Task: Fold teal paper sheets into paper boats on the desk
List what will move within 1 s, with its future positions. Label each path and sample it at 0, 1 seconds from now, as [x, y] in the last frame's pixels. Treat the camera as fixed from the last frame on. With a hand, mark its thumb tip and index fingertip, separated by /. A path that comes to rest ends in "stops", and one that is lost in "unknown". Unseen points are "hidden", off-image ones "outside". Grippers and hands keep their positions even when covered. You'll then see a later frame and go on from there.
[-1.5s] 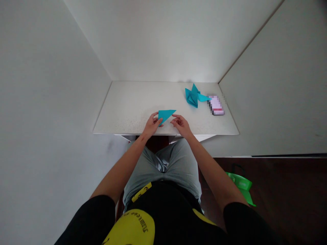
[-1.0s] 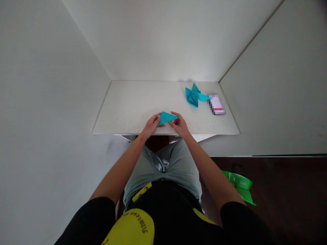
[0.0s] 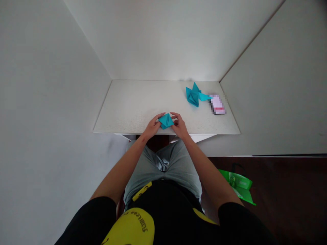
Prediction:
right hand: [169, 124]/[170, 114] [170, 120]/[171, 121]

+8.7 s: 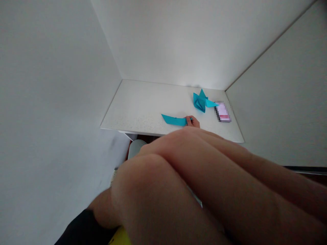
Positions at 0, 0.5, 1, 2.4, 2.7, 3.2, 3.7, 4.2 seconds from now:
teal origami paper: [175, 120] [167, 117] [179, 119] [173, 127] [175, 124] [179, 127] [180, 127] [178, 123]
right hand: [187, 117]/[185, 119] [187, 117]/[184, 119] [187, 116]/[184, 118] [183, 118]/[186, 114] [180, 119]/[181, 119] [180, 119]/[182, 119] [185, 117]/[184, 119] [187, 116]/[186, 119]

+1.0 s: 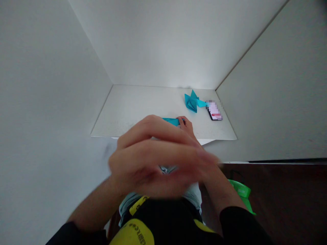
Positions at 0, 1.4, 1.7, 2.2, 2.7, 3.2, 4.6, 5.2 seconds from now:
teal origami paper: [172, 121] [167, 130] [168, 126] [172, 129] [174, 129] [171, 125] [173, 114] [176, 114]
left hand: [180, 177]/[199, 157] [166, 123]/[165, 119] [165, 121]/[166, 119] [168, 125]/[173, 120] [170, 126]/[174, 122] [165, 120]/[166, 117] [158, 115]/[159, 112] [165, 119]/[165, 112]
right hand: [179, 118]/[176, 120] [176, 120]/[178, 115] [173, 121]/[174, 120] [173, 120]/[175, 120] [178, 118]/[177, 120] [179, 118]/[178, 120] [185, 116]/[180, 118] [177, 118]/[177, 122]

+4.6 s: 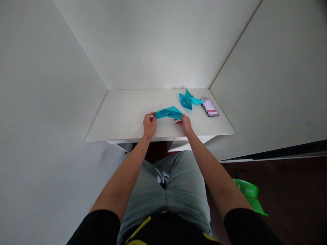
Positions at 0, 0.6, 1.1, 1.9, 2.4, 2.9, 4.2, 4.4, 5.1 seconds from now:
teal origami paper: [169, 113] [172, 113] [170, 118] [169, 121] [168, 119] [166, 120] [159, 116] [158, 118] [145, 116]
left hand: [154, 116]/[155, 113] [161, 118]/[161, 112] [159, 118]/[160, 115] [159, 119]/[160, 117] [166, 113]/[165, 112] unknown
right hand: [181, 114]/[177, 117] [174, 116]/[173, 121] [174, 120]/[175, 121] [175, 115]/[174, 117] [171, 118]/[171, 118] [176, 114]/[176, 115] [179, 113]/[181, 113] [178, 113]/[180, 112] [174, 115]/[175, 115]

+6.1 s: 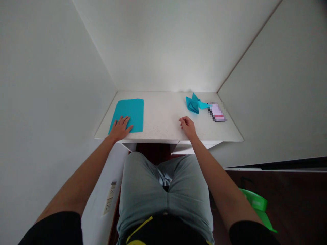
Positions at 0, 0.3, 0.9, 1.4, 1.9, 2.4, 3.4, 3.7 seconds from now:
teal origami paper: [192, 105] [192, 105] [191, 102] [181, 105] [172, 116] [172, 119] [171, 118] [174, 125]
left hand: [131, 126]/[129, 118] [129, 123]/[130, 115] [202, 114]/[195, 111] [178, 113]/[174, 113] [171, 124]/[165, 126] [167, 122]/[162, 125] [160, 118]/[157, 120] [167, 120]/[163, 116]

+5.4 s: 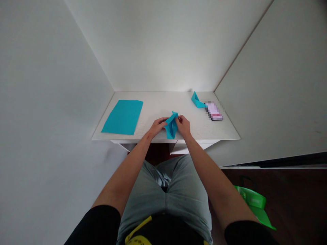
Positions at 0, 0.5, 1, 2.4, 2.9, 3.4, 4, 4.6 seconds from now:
left hand: [167, 124]/[170, 119] [171, 123]/[171, 123] [163, 119]/[162, 120] [152, 120]/[153, 120] [149, 121]/[147, 117] [170, 129]/[166, 119] [162, 139]/[155, 123] [153, 137]/[161, 130]
right hand: [175, 117]/[176, 120] [188, 114]/[186, 119] [189, 114]/[187, 118] [195, 112]/[191, 110] [186, 126]/[190, 117] [170, 125]/[169, 118] [179, 118]/[180, 110] [199, 109]/[197, 108]

